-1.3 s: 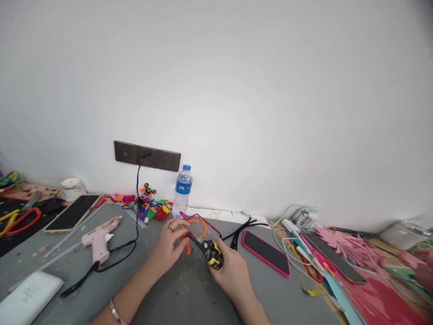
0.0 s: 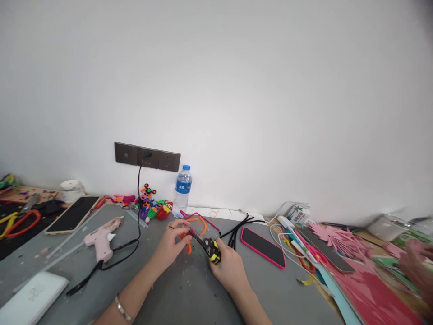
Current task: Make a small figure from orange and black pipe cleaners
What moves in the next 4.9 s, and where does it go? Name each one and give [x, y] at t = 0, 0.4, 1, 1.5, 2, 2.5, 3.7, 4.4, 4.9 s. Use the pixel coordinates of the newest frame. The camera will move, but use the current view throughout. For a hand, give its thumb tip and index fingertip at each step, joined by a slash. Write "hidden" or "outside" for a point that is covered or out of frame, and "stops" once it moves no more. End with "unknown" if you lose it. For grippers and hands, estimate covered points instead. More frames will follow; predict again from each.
orange, black and magenta pipe cleaner figure: [189, 240] [188, 242] [189, 241] [189, 237] [192, 241] [192, 240] [190, 250] stops
left hand: [190, 234]/[192, 240] [190, 234]/[190, 243] [189, 235]/[192, 237] [189, 235]/[193, 231] [192, 236]/[196, 237] [193, 237]/[197, 237] [193, 239]/[198, 245] [195, 241]/[198, 247] [196, 243]/[199, 250]
right hand: [215, 258]/[213, 250] [215, 257]/[213, 250] [215, 258]/[212, 245] [218, 254]/[216, 242] [216, 258]/[213, 244] [218, 260]/[214, 243] [214, 265]/[212, 257] [210, 260]/[211, 255] [213, 264]/[212, 260]

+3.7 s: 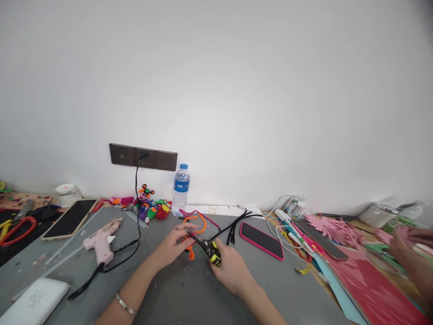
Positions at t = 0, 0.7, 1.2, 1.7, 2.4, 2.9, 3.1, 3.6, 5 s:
left hand: [193, 237]/[198, 242] [195, 239]/[198, 243] [196, 240]/[199, 247] [196, 242]/[200, 246] [195, 243]/[196, 246] [196, 245]/[198, 250] [197, 247]/[197, 251] [196, 245]/[201, 249] [195, 240]/[199, 242]

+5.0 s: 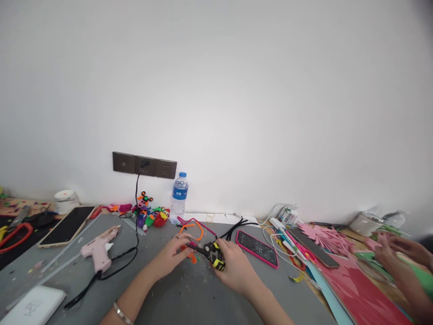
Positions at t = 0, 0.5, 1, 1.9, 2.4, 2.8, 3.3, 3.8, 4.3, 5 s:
black and yellow pliers: [214, 255] [215, 259] [216, 262] [212, 264] [214, 265] [214, 265] [216, 267] [216, 266] [217, 265] [213, 258]
orange, black and magenta pipe cleaner figure: [192, 252] [192, 256] [194, 258] [190, 260] [193, 259] [192, 259] [193, 262] [193, 262] [195, 266] [191, 260]
left hand: [193, 247]/[197, 250] [195, 248]/[201, 254] [197, 249]/[200, 256] [193, 254]/[196, 258] [194, 254]/[196, 257] [196, 254]/[199, 257] [197, 253]/[201, 259] [199, 253]/[200, 263] [199, 254]/[203, 261] [196, 248]/[197, 259]
right hand: [216, 266]/[215, 254] [217, 268]/[215, 259] [215, 269]/[216, 264] [212, 274]/[212, 265] [214, 274]/[214, 264] [215, 274]/[215, 265] [215, 273]/[214, 266] [219, 277]/[215, 264] [219, 277]/[218, 269] [216, 268]/[213, 263]

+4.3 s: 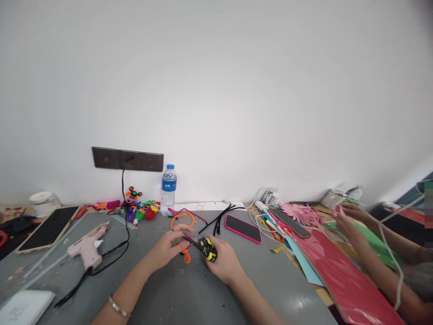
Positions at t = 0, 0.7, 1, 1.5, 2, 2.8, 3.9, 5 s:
black and yellow pliers: [208, 248] [204, 243] [204, 242] [205, 240] [208, 234] [215, 229] [223, 237] [215, 252]
orange, black and magenta pipe cleaner figure: [186, 251] [183, 247] [183, 247] [183, 248] [185, 245] [184, 238] [175, 254] [178, 235]
left hand: [190, 240]/[193, 246] [186, 235]/[188, 245] [186, 235]/[187, 246] [187, 236]/[188, 245] [187, 233]/[189, 241] [186, 233]/[188, 236] [188, 241]/[187, 240] [185, 234]/[182, 232]
right hand: [210, 258]/[208, 252] [207, 251]/[204, 247] [207, 250]/[204, 246] [210, 248]/[207, 241] [215, 237]/[211, 232] [211, 228]/[211, 234] [221, 246]/[216, 239] [210, 259]/[211, 247]

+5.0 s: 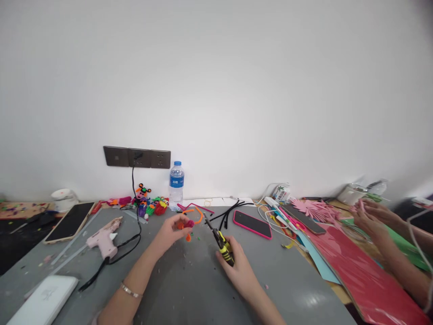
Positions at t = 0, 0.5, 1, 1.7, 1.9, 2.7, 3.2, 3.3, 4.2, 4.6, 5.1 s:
black and yellow pliers: [224, 246] [216, 236] [214, 237] [213, 236] [214, 236] [215, 238] [214, 238] stops
orange, black and magenta pipe cleaner figure: [187, 229] [187, 226] [187, 230] [187, 232] [187, 234] [189, 238] [188, 241] [187, 240] [187, 248] [184, 255] [186, 251]
left hand: [193, 228]/[190, 226] [191, 222]/[190, 222] [192, 226]/[190, 229] [192, 226]/[187, 229] [192, 227]/[185, 230] [194, 232]/[185, 234] [193, 236]/[187, 236] [193, 236]/[187, 237] [193, 245]/[186, 243] [188, 249]/[185, 248] [186, 247]/[181, 244]
right hand: [219, 252]/[220, 241] [218, 244]/[217, 232] [222, 248]/[215, 235] [222, 248]/[215, 234] [223, 248]/[216, 233] [224, 251]/[217, 238] [226, 251]/[217, 238] [225, 251]/[217, 238] [226, 249]/[214, 234] [224, 252]/[211, 234] [224, 250]/[211, 231]

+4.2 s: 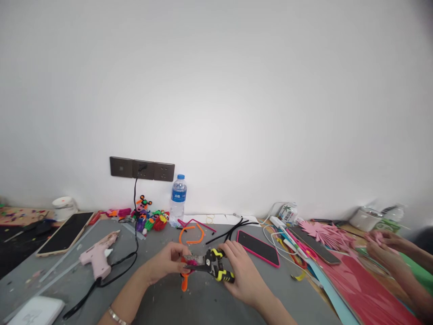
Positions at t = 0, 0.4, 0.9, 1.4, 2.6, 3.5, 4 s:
black and yellow pliers: [217, 265] [215, 269] [216, 268] [219, 267] [219, 273] [218, 270] [231, 258]
orange, black and magenta pipe cleaner figure: [186, 274] [183, 282] [185, 278] [182, 281] [182, 282] [188, 267] [189, 249]
left hand: [193, 270]/[185, 267] [188, 276]/[184, 273] [186, 273]/[180, 267] [183, 276]/[186, 266] [186, 274]/[181, 268] [194, 261]/[190, 263] [194, 245]/[190, 243]
right hand: [229, 277]/[216, 257] [227, 281]/[213, 257] [227, 278]/[213, 255] [231, 279]/[215, 254] [231, 287]/[227, 277] [225, 285]/[221, 274] [230, 269]/[227, 259]

